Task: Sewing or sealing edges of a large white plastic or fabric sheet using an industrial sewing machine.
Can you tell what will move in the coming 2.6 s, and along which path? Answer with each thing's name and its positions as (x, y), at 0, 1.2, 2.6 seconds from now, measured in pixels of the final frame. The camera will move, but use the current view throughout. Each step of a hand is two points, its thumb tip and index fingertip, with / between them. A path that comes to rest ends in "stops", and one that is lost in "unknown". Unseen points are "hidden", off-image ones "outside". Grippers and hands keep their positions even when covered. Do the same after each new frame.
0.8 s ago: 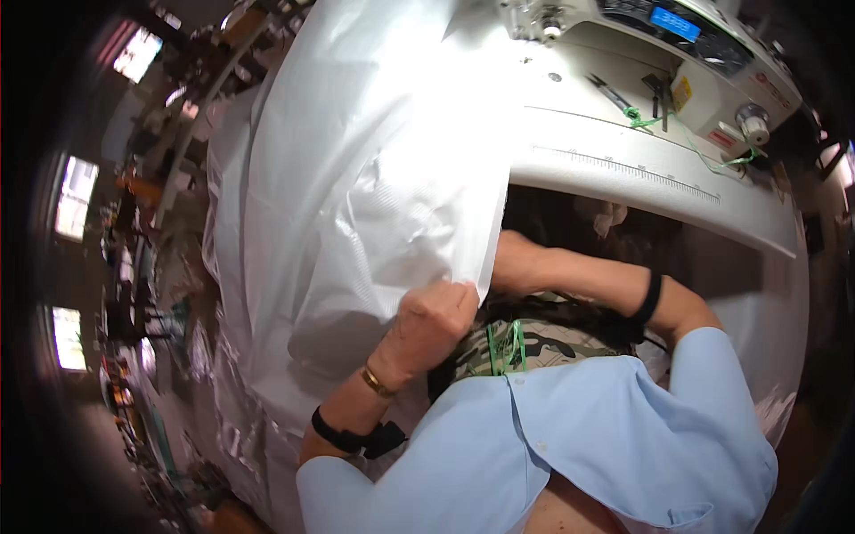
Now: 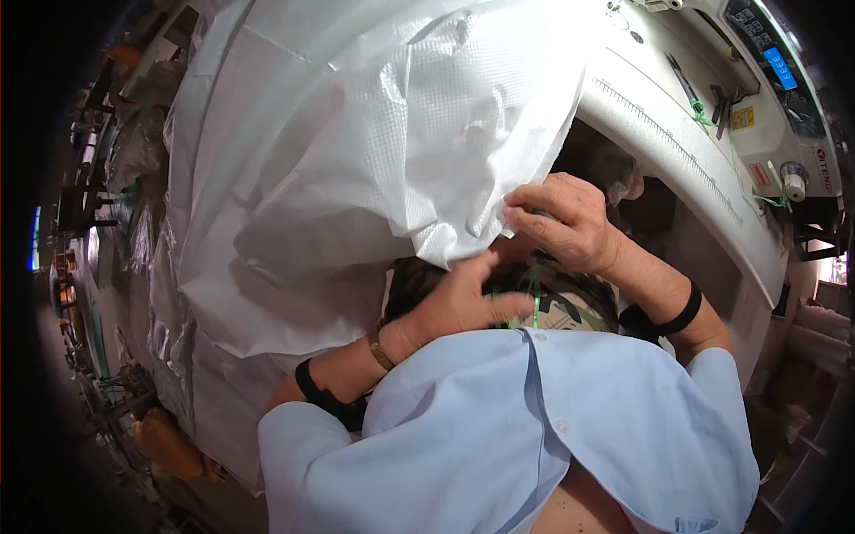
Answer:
large white woven plastic sheet: (381, 160) (366, 176) (363, 173)
left hand: (534, 310)/(533, 246) (485, 227)/(487, 222) (488, 219)/(484, 243)

